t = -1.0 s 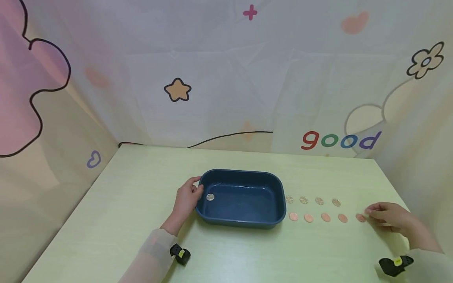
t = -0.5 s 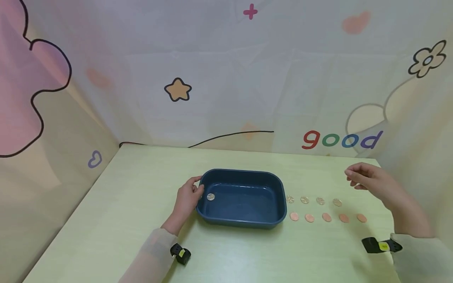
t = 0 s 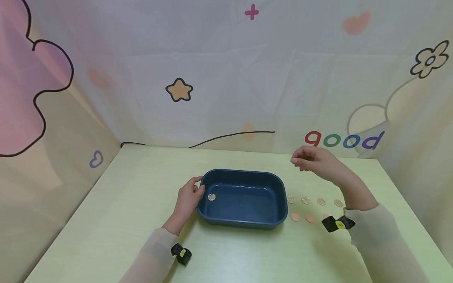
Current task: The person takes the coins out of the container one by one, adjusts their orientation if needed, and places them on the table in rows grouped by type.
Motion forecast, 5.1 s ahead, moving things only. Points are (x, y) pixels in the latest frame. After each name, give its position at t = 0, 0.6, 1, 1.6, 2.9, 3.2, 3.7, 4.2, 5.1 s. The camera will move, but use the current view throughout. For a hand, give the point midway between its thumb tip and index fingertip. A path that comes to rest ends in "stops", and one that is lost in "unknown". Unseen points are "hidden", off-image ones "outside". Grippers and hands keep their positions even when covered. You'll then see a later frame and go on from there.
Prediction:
silver coin: (212, 197) (212, 197) (212, 197) (212, 197) (212, 196) (215, 198) (217, 190) (235, 181) hidden
right hand: (290, 161) (254, 163) (235, 174) (222, 186) (215, 193) (217, 193) (221, 185) (238, 176) unknown

